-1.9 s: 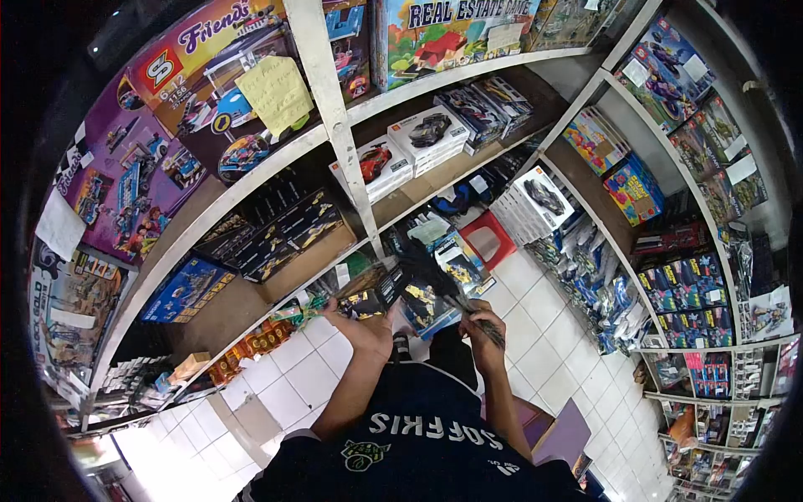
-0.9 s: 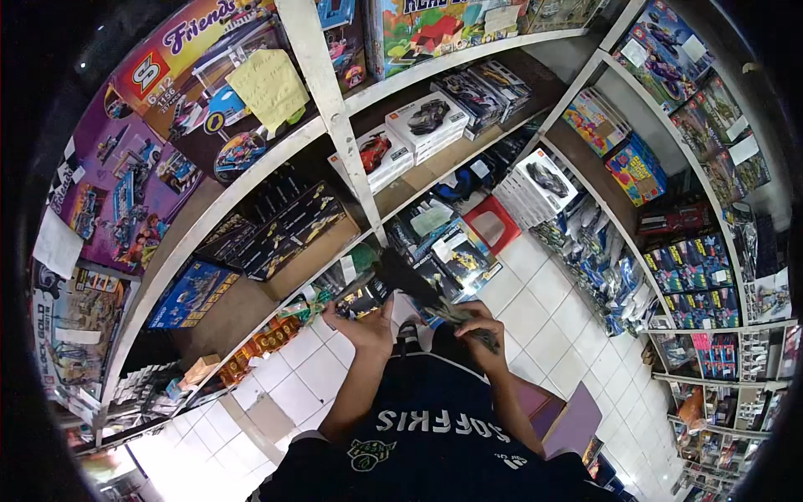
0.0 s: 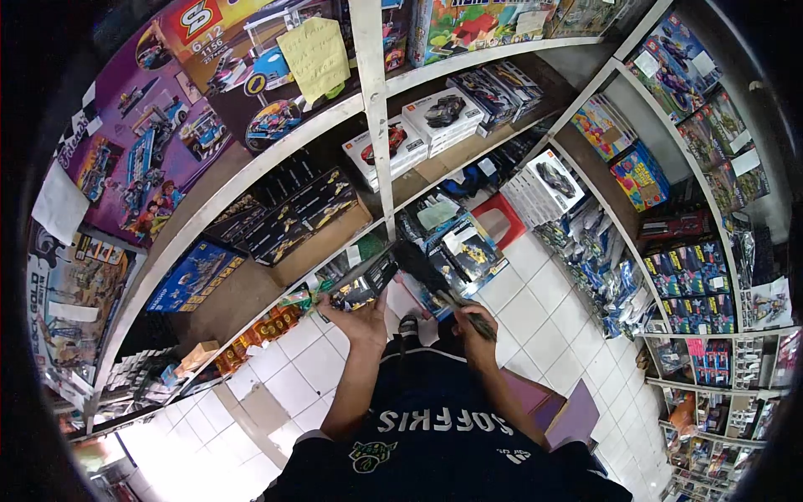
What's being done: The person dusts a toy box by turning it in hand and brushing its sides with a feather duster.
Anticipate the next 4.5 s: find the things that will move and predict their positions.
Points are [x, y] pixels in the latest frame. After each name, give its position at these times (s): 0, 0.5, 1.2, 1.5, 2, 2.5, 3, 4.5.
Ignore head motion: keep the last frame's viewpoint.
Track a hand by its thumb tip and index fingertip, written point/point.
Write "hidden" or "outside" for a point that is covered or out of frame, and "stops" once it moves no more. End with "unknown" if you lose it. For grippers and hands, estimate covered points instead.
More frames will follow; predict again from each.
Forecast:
black Vajra Warrior toy box with yellow car: [364, 284] [357, 300] [403, 279] [460, 255] [508, 238] [524, 232] [530, 226] [559, 229]
black feather duster: [437, 284] [414, 291] [466, 272] [517, 257] [553, 252] [570, 244] [582, 227] [595, 256]
left hand: [320, 294]/[342, 272] [323, 308]/[347, 285] [367, 285]/[392, 262] [422, 260]/[450, 242] [483, 232]/[496, 221] [500, 231]/[516, 215] [508, 227]/[516, 213] [532, 237]/[544, 221]
right hand: [459, 317]/[460, 314] [447, 327]/[451, 324] [495, 314]/[506, 310] [545, 298]/[554, 294] [581, 281]/[589, 279] [598, 268]/[604, 268] [603, 261]/[609, 260] [616, 276]/[621, 275]

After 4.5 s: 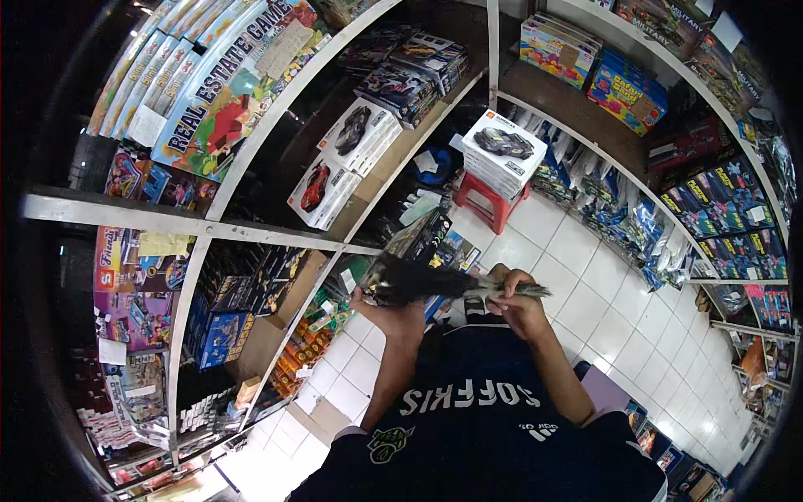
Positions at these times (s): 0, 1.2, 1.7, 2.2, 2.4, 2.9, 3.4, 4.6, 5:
black Vajra Warrior toy box with yellow car: [406, 257] [399, 272] [381, 272] [354, 287] [343, 297] [331, 308] [328, 312] [308, 332] [305, 336]
black feather duster: [452, 284] [454, 271] [423, 295] [381, 316] [370, 316] [353, 337] [345, 349] [378, 329] [379, 328]
left hand: [353, 288]/[381, 258] [352, 287]/[378, 264] [325, 296]/[357, 273] [306, 312]/[330, 288] [305, 316]/[325, 298] [285, 328]/[310, 308] [285, 332]/[306, 312] [274, 345]/[300, 319] [271, 347]/[295, 323]
right hand: [498, 299]/[510, 295] [497, 291]/[507, 284] [469, 310]/[481, 302] [421, 335]/[432, 327] [407, 340]/[416, 335] [390, 353]/[397, 347] [382, 362]/[389, 358] [412, 354]/[421, 348] [412, 356]/[422, 348]

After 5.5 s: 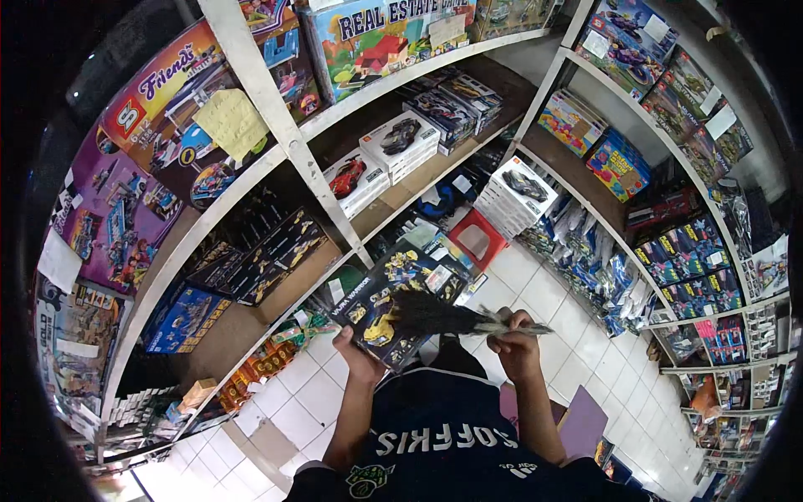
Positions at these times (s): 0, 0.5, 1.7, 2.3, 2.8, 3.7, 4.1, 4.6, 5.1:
black Vajra Warrior toy box with yellow car: [397, 301] [404, 300] [413, 326] [422, 325] [432, 321] [425, 317] [425, 328] [416, 345] hidden
black feather duster: [462, 321] [444, 357] [463, 346] [475, 351] [486, 334] [485, 325] [496, 345] [523, 341] [520, 353]
left hand: [345, 327]/[372, 297] [350, 319]/[376, 299] [391, 319]/[413, 322] [399, 310]/[420, 318] [414, 303]/[429, 318] [409, 307]/[415, 317] [399, 306]/[419, 314] [348, 317]/[381, 311] unknown
right hand: [501, 335]/[512, 325] [488, 354]/[497, 344] [515, 346]/[516, 329] [525, 313]/[517, 307] [539, 299]/[530, 298] [538, 294]/[528, 294] [534, 307]/[525, 309] [576, 303]/[566, 304] [570, 310]/[560, 313]

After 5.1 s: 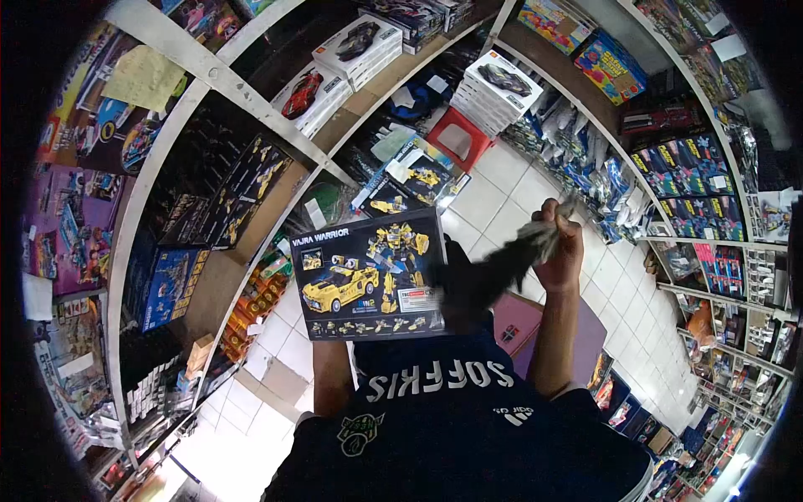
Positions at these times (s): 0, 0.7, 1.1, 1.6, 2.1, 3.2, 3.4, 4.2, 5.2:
black Vajra Warrior toy box with yellow car: hidden hidden hidden hidden hidden hidden hidden [515, 107] [438, 131]
black feather duster: [502, 266] [485, 242] [491, 257] [482, 225] [519, 185] [602, 131] [586, 110] [590, 70] [509, 155]
right hand: [561, 214]/[550, 217] [555, 201]/[540, 208] [543, 193]/[529, 199] [549, 188]/[535, 191] [581, 162]/[568, 166] [627, 96]/[618, 97] [630, 102]/[622, 103] [625, 87]/[612, 82] [578, 113]/[555, 114]

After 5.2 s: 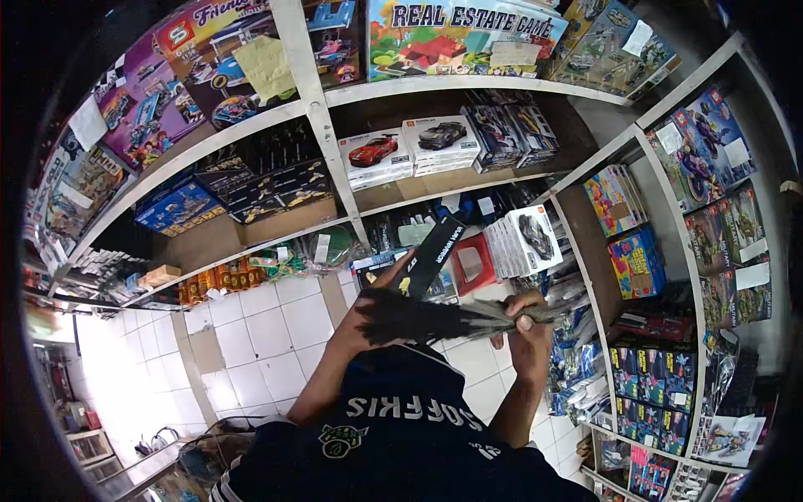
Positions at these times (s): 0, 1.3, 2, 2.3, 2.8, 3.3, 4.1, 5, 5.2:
black Vajra Warrior toy box with yellow car: [430, 270] [349, 283] [322, 303] [323, 298] [316, 309] [323, 323] [329, 322] [335, 319] [336, 309]
black feather duster: [458, 320] [339, 323] [358, 272] [369, 307] [389, 336] [416, 344] [435, 320] [431, 319] [420, 326]
left hand: [412, 326]/[405, 263] [318, 286]/[296, 252] [296, 294]/[308, 274] [277, 283]/[304, 280] [254, 285]/[287, 280] [261, 295]/[299, 291] [260, 289]/[295, 280] [270, 284]/[308, 278] [280, 277]/[316, 280]
right hand: [526, 316]/[514, 307] [396, 322]/[398, 310] [415, 299]/[404, 291] [436, 305]/[425, 298] [457, 316]/[443, 315] [489, 331]/[476, 323] [499, 330]/[486, 323] [499, 325]/[485, 320] [488, 321]/[476, 317]

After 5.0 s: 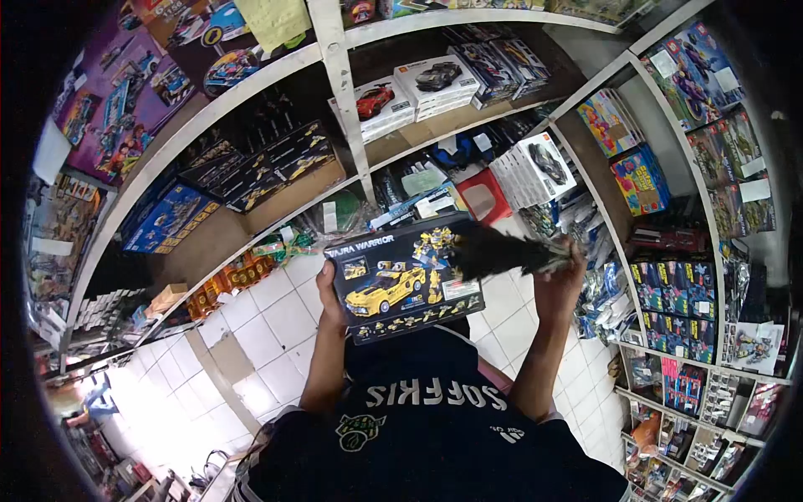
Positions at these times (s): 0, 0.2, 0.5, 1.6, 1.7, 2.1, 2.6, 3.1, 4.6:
black Vajra Warrior toy box with yellow car: [404, 279] [406, 267] [409, 260] [372, 256] [374, 247] [387, 230] [399, 225] [407, 218] [548, 206]
black feather duster: [508, 254] [499, 263] [484, 284] [464, 280] [467, 267] [459, 270] [458, 265] [452, 276] [589, 235]
left hand: [320, 259]/[357, 242] [333, 248]/[370, 241] [341, 243]/[371, 237] [361, 246]/[355, 221] [346, 241]/[351, 221] [326, 228]/[366, 220] [334, 221]/[369, 215] [343, 214]/[374, 209] [522, 196]/[536, 188]
right hand: [577, 246]/[563, 244] [567, 244]/[555, 242] [552, 249]/[539, 245] [507, 230]/[499, 238] [515, 225]/[505, 231] [516, 234]/[507, 239] [524, 237]/[516, 241] [507, 244]/[498, 249] [618, 242]/[612, 240]

